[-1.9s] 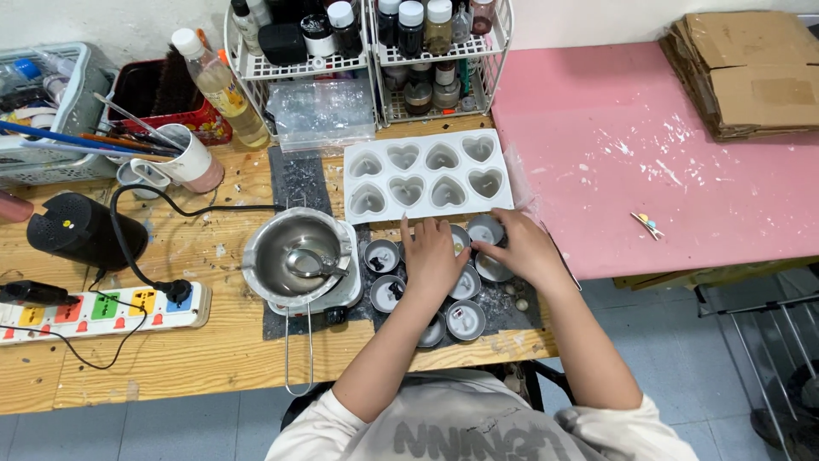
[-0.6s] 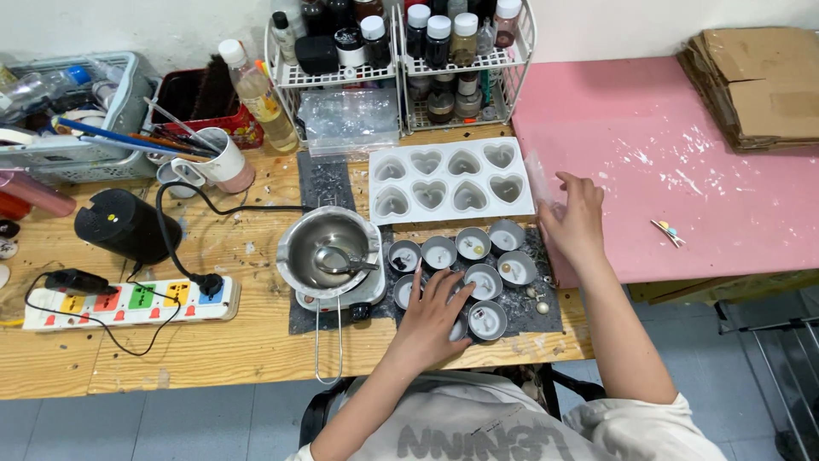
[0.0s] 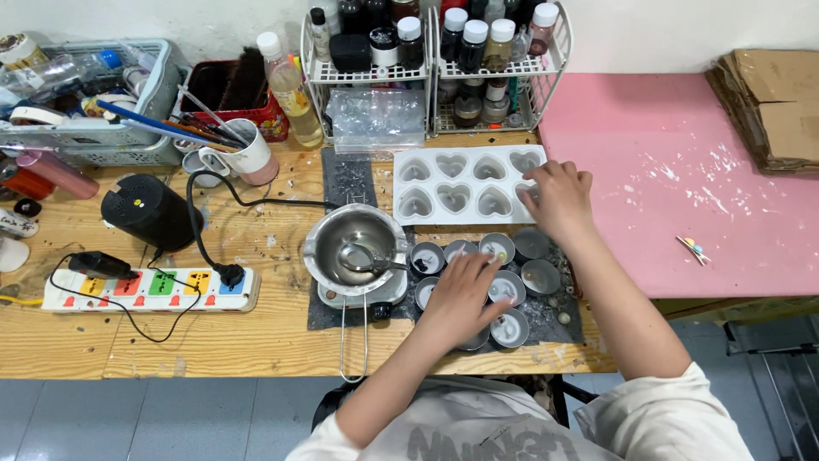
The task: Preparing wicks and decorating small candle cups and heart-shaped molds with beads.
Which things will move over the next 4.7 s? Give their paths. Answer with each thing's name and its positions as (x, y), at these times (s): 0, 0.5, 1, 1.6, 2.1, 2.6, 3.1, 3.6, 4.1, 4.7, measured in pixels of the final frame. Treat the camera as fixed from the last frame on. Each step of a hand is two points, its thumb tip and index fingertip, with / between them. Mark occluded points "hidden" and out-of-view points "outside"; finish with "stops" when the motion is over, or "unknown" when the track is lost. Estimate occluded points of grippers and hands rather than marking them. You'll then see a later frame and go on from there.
metal tweezers: hidden (601, 268) (605, 264) (632, 224) (519, 159) (515, 150) (520, 150) (522, 148) (522, 148) (480, 149)
left hand: (512, 302)/(496, 260) (485, 248)/(455, 221) (500, 264)/(492, 231) (509, 244)/(481, 216) (505, 247)/(475, 222) stops
right hand: (523, 194)/(530, 177) (601, 234)/(608, 215) (607, 281)/(617, 271) (635, 231)/(635, 223) (516, 168)/(520, 160) (515, 157)/(518, 152) (521, 151)/(525, 150) (524, 148)/(528, 148) (524, 146)/(525, 148) (482, 156)/(484, 151)

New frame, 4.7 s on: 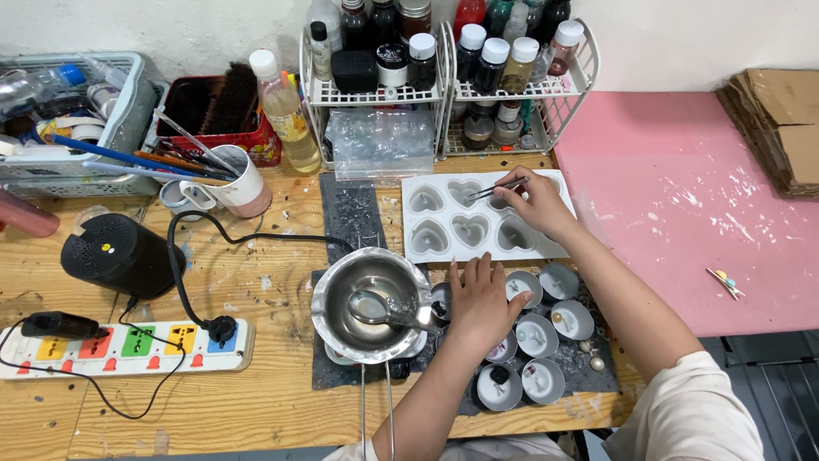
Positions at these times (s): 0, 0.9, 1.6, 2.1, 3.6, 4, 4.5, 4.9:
metal tweezers: (499, 187) (506, 170) (447, 180) (454, 187) (457, 215) (459, 219) (459, 224) (457, 235)
right hand: (499, 192)/(501, 187) (504, 168)/(508, 172) (449, 180)/(452, 178) (454, 193)/(457, 188) (458, 216)/(459, 214) (459, 221)/(462, 218) (458, 229)/(460, 223) (459, 244)/(460, 235)

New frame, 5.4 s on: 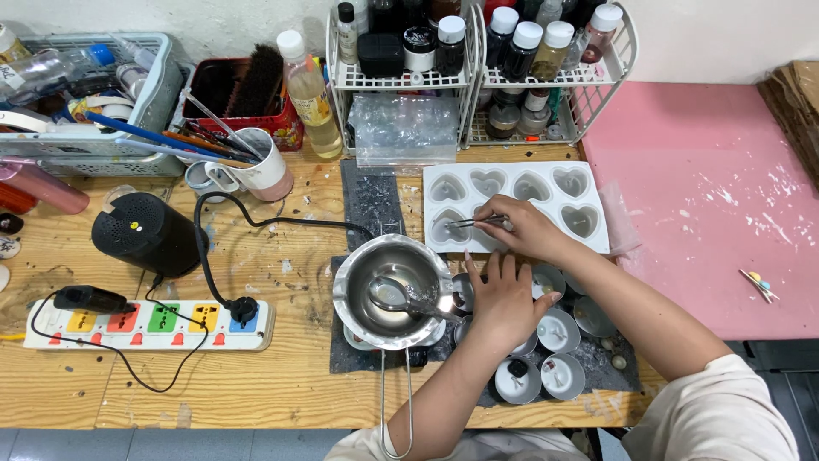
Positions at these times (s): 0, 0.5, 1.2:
metal tweezers: (477, 222) (486, 218) (477, 178)
right hand: (482, 228)/(482, 218) (486, 224)/(485, 214) (475, 182)/(479, 178)

